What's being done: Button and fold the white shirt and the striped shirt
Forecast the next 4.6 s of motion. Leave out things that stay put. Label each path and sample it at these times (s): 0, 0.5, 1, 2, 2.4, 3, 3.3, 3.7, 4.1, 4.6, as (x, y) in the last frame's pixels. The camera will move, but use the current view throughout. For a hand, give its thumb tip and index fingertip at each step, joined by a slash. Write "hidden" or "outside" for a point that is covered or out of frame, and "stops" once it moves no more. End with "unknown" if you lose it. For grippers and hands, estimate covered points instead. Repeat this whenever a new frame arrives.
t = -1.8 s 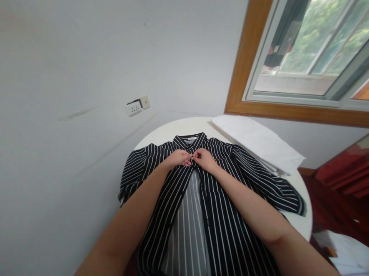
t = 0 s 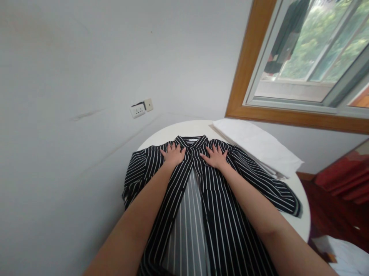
black shirt with white stripes: (201, 207) (201, 201) (203, 200) (199, 197) stops
left hand: (185, 147)/(180, 145) (185, 147)/(183, 144) (189, 158)/(189, 160) (191, 166)/(187, 168) (195, 164)/(190, 169) (196, 167)/(190, 168) (194, 168)/(191, 169) stops
right hand: (201, 153)/(207, 147) (201, 148)/(206, 142) (205, 145)/(204, 140) (195, 166)/(194, 165) (196, 163)/(195, 161) (196, 165)/(195, 162) (196, 166)/(194, 163) (195, 168)/(193, 165) stops

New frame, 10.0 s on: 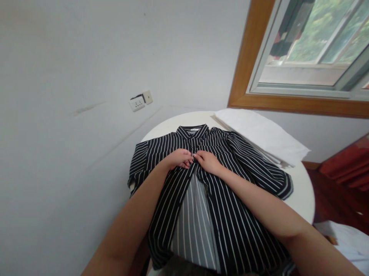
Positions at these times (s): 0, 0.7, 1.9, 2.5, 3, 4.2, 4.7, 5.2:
black shirt with white stripes: (202, 187) (202, 187) (200, 178) stops
left hand: (193, 160)/(192, 160) (185, 149)/(185, 144) (188, 143)/(188, 143) (191, 161)/(188, 160) (191, 162)/(187, 160) (199, 155)/(197, 162) (198, 155)/(197, 162) (197, 159)/(197, 162)
right hand: (195, 155)/(197, 161) (206, 145)/(208, 144) (207, 140)/(210, 135) (196, 166)/(199, 159) (202, 158)/(200, 157) (203, 158)/(201, 156) (201, 162)/(200, 158) (201, 158)/(199, 158)

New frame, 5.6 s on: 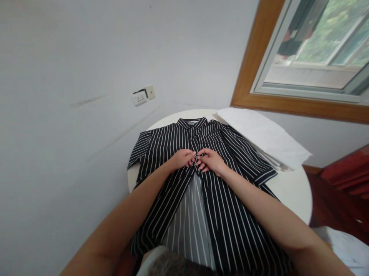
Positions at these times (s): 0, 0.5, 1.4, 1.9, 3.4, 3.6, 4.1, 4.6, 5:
left hand: (196, 153)/(194, 161) (194, 154)/(194, 160) (194, 154)/(193, 159) (195, 154)/(193, 159) (186, 149)/(188, 148) (182, 147)/(184, 143) (188, 144)/(183, 137) (187, 142)/(185, 136) (187, 148)/(187, 143)
right hand: (197, 157)/(198, 155) (196, 159)/(195, 156) (197, 158)/(198, 156) (196, 158)/(197, 157) (200, 151)/(197, 155) (211, 143)/(207, 145) (207, 150)/(211, 141) (207, 145)/(210, 138) (211, 151)/(214, 143)

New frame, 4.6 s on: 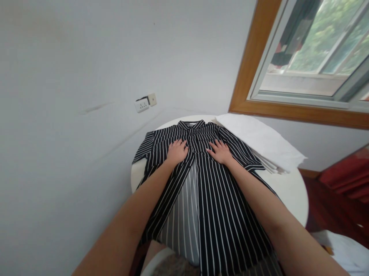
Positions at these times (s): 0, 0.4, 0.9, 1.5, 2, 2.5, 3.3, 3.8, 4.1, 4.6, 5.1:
left hand: (188, 147)/(186, 141) (189, 152)/(188, 147) (192, 174)/(188, 174) (195, 173)/(188, 176) (203, 164)/(196, 173) (201, 170)/(197, 175) (200, 169)/(196, 174) (200, 170)/(197, 173) (199, 171)/(197, 173) (200, 170)/(196, 173) (197, 169)/(194, 174)
right hand: (208, 149)/(210, 143) (211, 155)/(214, 147) (197, 177)/(203, 175) (200, 175)/(203, 174) (202, 173)/(202, 173) (205, 169)/(204, 173) (204, 173)/(200, 169) (201, 170)/(200, 169) (200, 171)/(199, 168) (198, 171)/(199, 169) (197, 172)/(200, 174)

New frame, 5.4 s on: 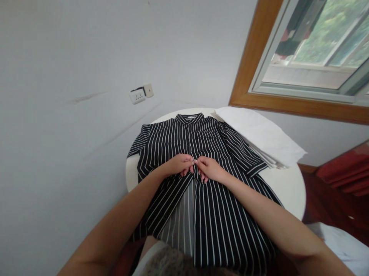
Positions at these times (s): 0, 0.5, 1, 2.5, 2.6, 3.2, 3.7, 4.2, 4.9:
black shirt with white stripes: (195, 163) (195, 164) (195, 167) (198, 172) (198, 172) (197, 169) stops
left hand: (196, 163)/(192, 168) (195, 162)/(191, 166) (189, 181)/(182, 185) (199, 187)/(197, 198) stops
right hand: (194, 162)/(199, 168) (196, 158)/(199, 166) (194, 181)/(203, 186) (201, 185)/(207, 194) (201, 185)/(207, 194) (201, 185)/(207, 194) (205, 191)/(203, 192) (199, 192)/(202, 191) (202, 194)/(206, 198)

